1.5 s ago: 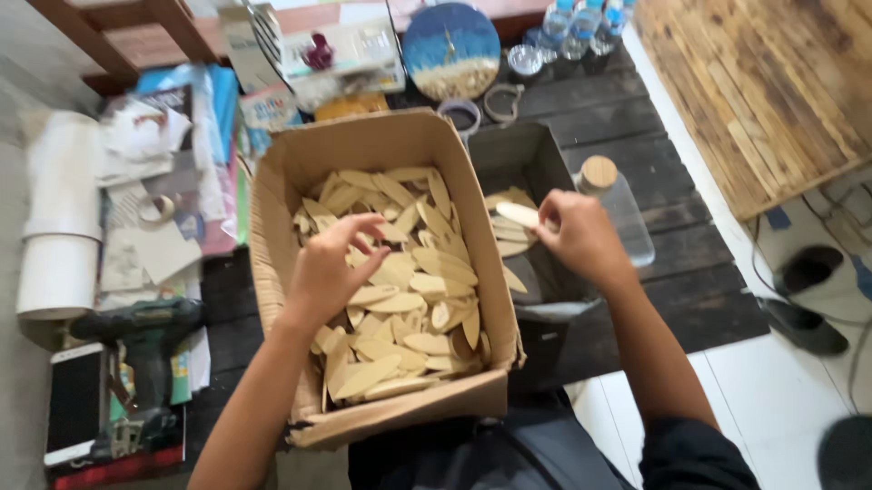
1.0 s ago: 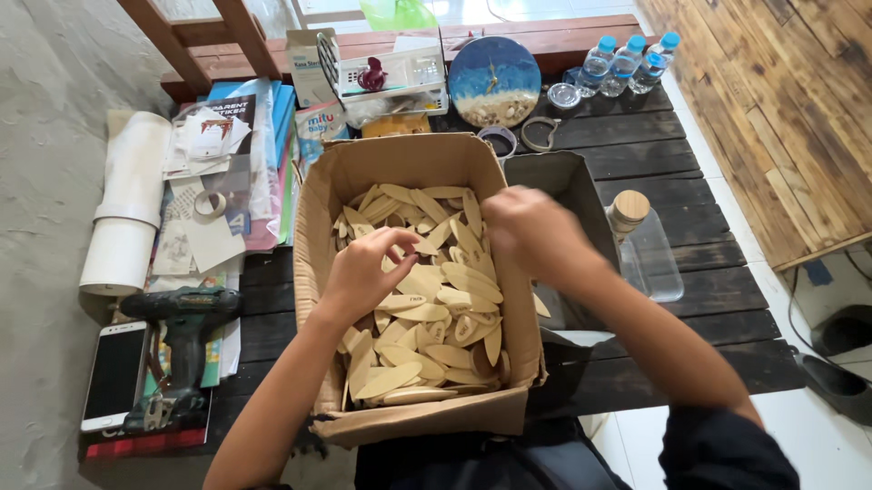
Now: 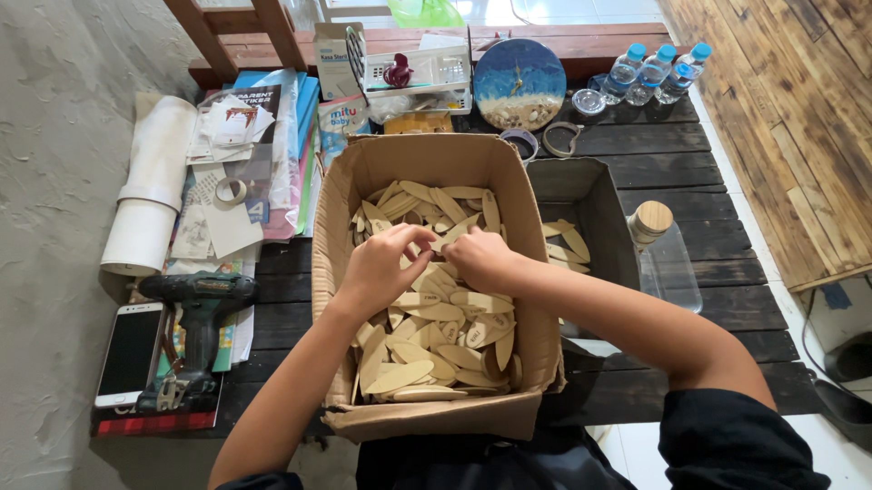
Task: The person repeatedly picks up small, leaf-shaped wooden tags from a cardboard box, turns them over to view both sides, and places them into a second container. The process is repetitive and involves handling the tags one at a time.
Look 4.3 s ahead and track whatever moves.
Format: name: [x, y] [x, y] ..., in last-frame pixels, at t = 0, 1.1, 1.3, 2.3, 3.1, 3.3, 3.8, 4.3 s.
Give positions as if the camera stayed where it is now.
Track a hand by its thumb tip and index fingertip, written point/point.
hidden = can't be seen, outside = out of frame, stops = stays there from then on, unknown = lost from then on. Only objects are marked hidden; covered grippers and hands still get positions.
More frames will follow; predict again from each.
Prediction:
leaf-shaped wooden tag: [441, 246] [456, 232] stops
right hand: [460, 261]/[457, 261] [485, 233]/[481, 219] [481, 242]/[482, 224] [480, 241]/[482, 230] [484, 242]/[484, 232] [484, 240]/[485, 231] [487, 238]/[486, 232] [489, 234]/[488, 230]

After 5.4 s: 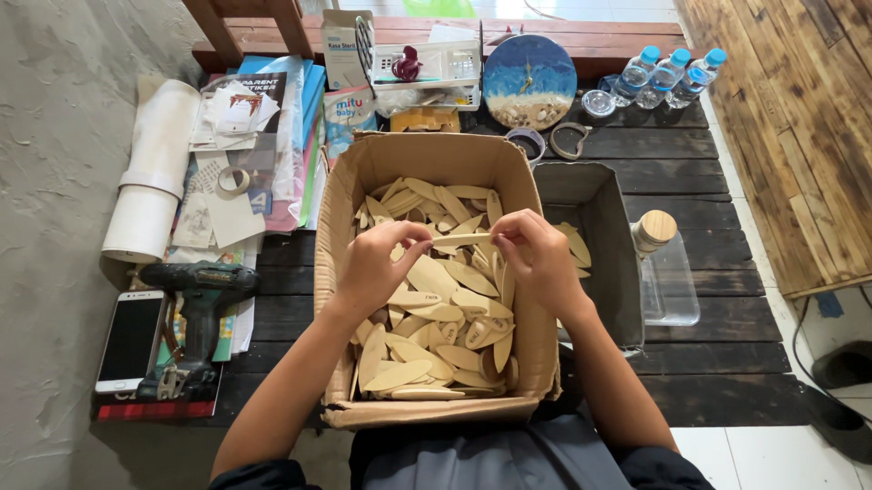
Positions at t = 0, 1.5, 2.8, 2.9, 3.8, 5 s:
leaf-shaped wooden tag: [462, 240] [459, 241] [460, 238] [460, 240] [458, 239] [584, 217]
right hand: [496, 237]/[494, 232] [487, 246]/[491, 232] [487, 244]/[490, 226] [485, 247]/[488, 227] [485, 240]/[484, 236] [619, 219]/[622, 213]

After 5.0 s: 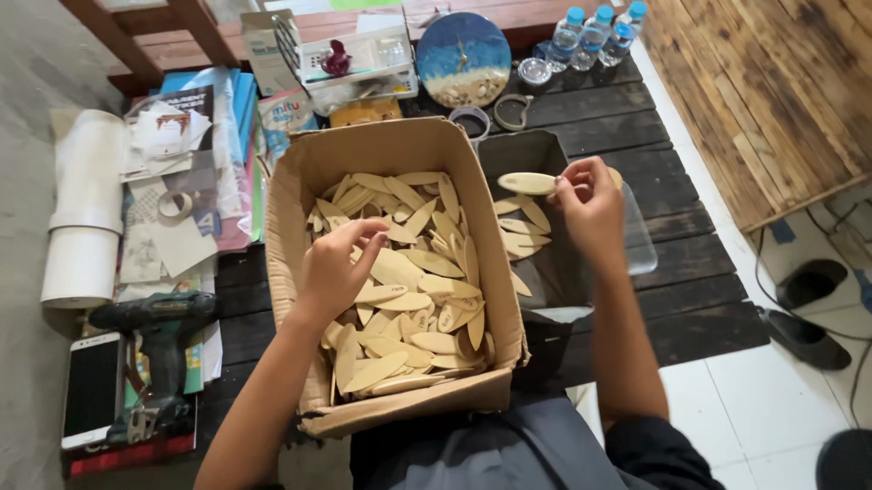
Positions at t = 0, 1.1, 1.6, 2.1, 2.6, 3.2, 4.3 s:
left hand: [386, 235]/[389, 228] [384, 248]/[387, 240] [379, 238]/[391, 231] [393, 244]/[403, 216] [395, 242]/[391, 218] [393, 243]/[385, 226] [395, 245]/[385, 229]
right hand: [561, 180]/[563, 174] [451, 248]/[441, 244] [424, 241]/[414, 207] [425, 239]/[418, 204] [431, 228]/[423, 207] [428, 236]/[420, 212] [429, 230]/[421, 216]

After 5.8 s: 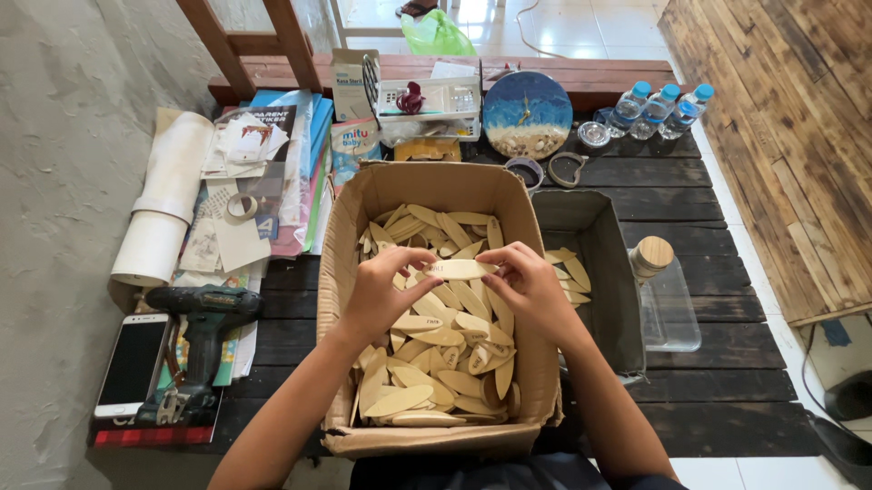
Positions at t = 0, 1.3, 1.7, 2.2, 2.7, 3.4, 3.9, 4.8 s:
leaf-shaped wooden tag: [459, 269] [461, 267] [456, 268] [457, 270] [455, 274] [461, 283] [587, 250] hidden
left hand: [439, 277]/[434, 262] [433, 268]/[439, 261] [436, 280]/[438, 261] [437, 274]/[436, 266] [440, 287]/[439, 263] [446, 293]/[442, 276] [444, 297]/[445, 268] [445, 291]/[440, 285]
right hand: [483, 276]/[480, 256] [485, 274]/[485, 255] [488, 273]/[487, 256] [487, 267]/[481, 268] [493, 269]/[483, 272] [468, 298]/[467, 268] [587, 263]/[608, 254] [488, 334]/[462, 317]

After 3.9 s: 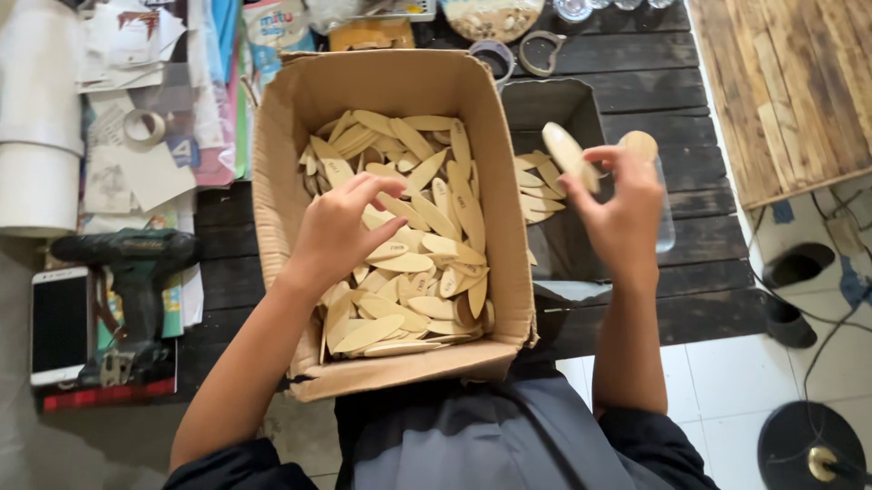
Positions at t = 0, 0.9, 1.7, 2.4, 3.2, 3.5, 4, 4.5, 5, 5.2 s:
leaf-shaped wooden tag: hidden hidden [423, 189] [441, 187] [429, 198] [425, 194] stops
left hand: [406, 223]/[404, 190] [407, 217]/[400, 210] outside [410, 178]/[393, 146] [400, 209]/[387, 202] [391, 210]/[386, 199] stops
right hand: [569, 171]/[593, 158] [460, 253]/[430, 238] [430, 192]/[425, 180] [435, 205]/[438, 160] [440, 213]/[439, 182] [440, 204]/[440, 185] [442, 202]/[442, 189] stops

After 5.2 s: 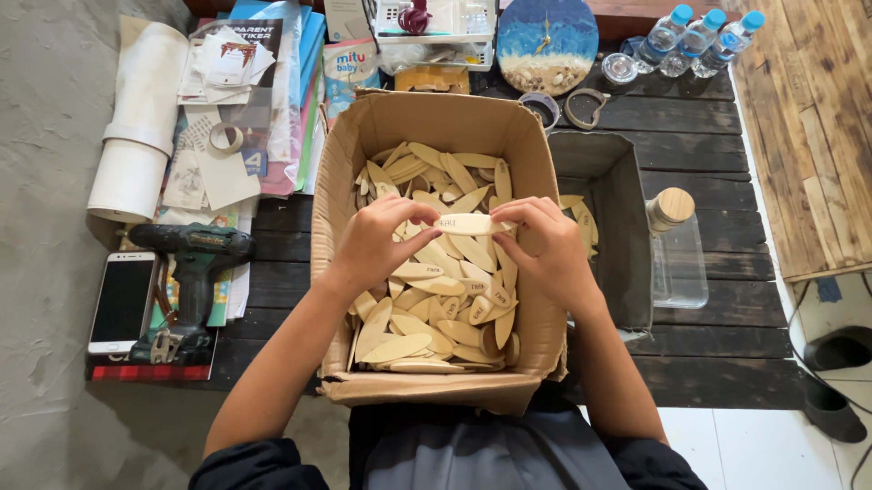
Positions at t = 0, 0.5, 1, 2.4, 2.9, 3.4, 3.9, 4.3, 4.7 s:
leaf-shaped wooden tag: [469, 223] [468, 226] [469, 220] [467, 222] [465, 221] [467, 222] [473, 225] [526, 193] [597, 204]
left hand: [439, 229]/[437, 220] [437, 229]/[437, 222] [438, 226]/[435, 220] [439, 233]/[436, 214] [437, 229]/[434, 214] [436, 225]/[438, 221] [444, 232]/[441, 213] [448, 233]/[448, 206] [453, 238]/[454, 216]
right hand: [492, 230]/[494, 220] [491, 231]/[494, 222] [498, 225]/[502, 219] [495, 230]/[500, 217] [495, 232]/[498, 221] [498, 224]/[496, 220] [502, 222]/[499, 199] [528, 219]/[536, 191] [562, 210]/[583, 176]

